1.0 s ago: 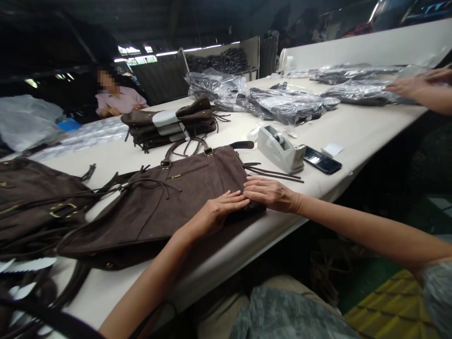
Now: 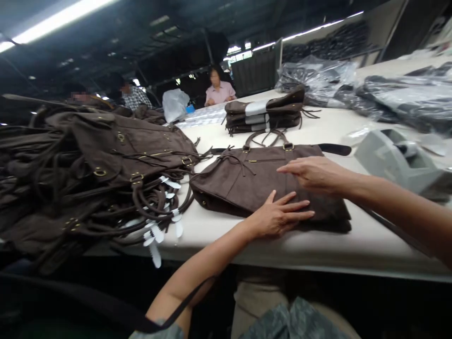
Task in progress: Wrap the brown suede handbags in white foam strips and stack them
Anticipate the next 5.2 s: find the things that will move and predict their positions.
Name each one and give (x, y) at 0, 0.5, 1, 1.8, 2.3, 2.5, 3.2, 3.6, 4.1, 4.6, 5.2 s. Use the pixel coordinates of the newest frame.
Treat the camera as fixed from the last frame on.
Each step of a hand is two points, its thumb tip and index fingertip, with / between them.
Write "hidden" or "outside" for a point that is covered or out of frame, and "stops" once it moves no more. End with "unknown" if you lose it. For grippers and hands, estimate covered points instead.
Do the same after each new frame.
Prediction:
brown suede handbag: (272, 184) (272, 184) (268, 185) (265, 193) (258, 193) (257, 193) (252, 184) stops
left hand: (297, 224)/(313, 214) (222, 189)/(226, 174) (203, 200)/(195, 188) (185, 209)/(190, 203) (189, 222)/(200, 216) (188, 230)/(196, 212) (263, 206)/(274, 189) (262, 218)/(277, 199) (264, 219)/(278, 195) (264, 207)/(278, 190) (286, 202)/(298, 183)
right hand: (285, 173)/(273, 170) (284, 198)/(273, 189) (288, 202)/(277, 186) (285, 205)/(279, 203) (291, 208)/(277, 198) (290, 209)/(277, 196) (289, 219)/(276, 198) (299, 199)/(304, 181) (297, 197)/(301, 181) (302, 196)/(306, 180) (311, 193)/(320, 178)

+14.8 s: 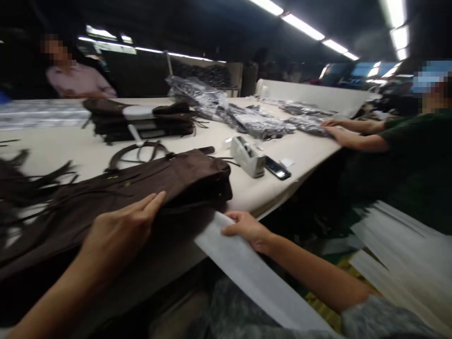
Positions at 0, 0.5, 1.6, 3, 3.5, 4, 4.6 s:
brown suede handbag: hidden (126, 201) (153, 214) stops
white foam strip: (258, 278) (223, 279) (176, 267) (130, 140) (138, 152) stops
right hand: (219, 234)/(217, 223) (193, 247)/(195, 243) (198, 227)/(197, 231) (137, 143)/(142, 144) (141, 151)/(149, 150) (156, 152)/(159, 147) (147, 161)/(153, 155)

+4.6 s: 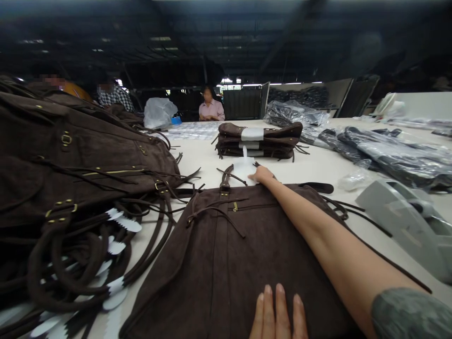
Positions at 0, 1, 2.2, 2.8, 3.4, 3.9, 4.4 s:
white foam strip: (244, 170) (251, 204) outside outside outside outside outside
left hand: (297, 315)/(294, 295) (290, 332)/(299, 301) outside/(279, 317) (273, 236)/(269, 217) (280, 245)/(273, 222) (270, 248)/(272, 225) (277, 238)/(276, 226)
right hand: (249, 179)/(254, 174) (269, 211)/(261, 208) (279, 262)/(267, 247) unknown

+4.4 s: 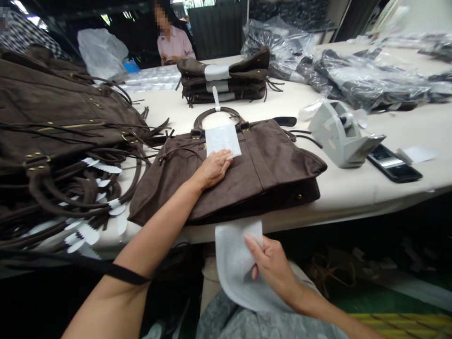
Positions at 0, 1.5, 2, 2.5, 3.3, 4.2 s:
white foam strip: (239, 247) (276, 214) (233, 175) (228, 178) (226, 181) (224, 179)
left hand: (232, 160)/(235, 155) (235, 171)/(242, 166) (232, 165)/(231, 168) unknown
right hand: (247, 238)/(253, 259) (251, 208)/(247, 174) (235, 166)/(242, 168) (223, 154)/(235, 158) (232, 148)/(238, 154) (234, 142)/(237, 146)

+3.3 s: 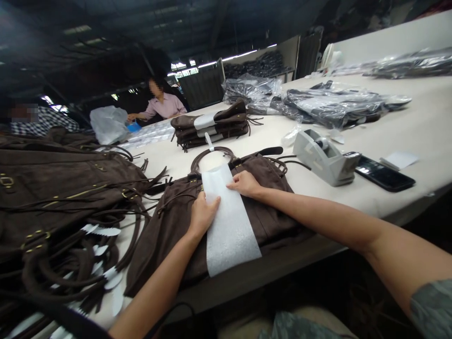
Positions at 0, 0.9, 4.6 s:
left hand: (219, 198)/(213, 195) (219, 188)/(207, 180) unknown
right hand: (227, 186)/(234, 190) (228, 180)/(232, 183) (238, 199)/(229, 191)

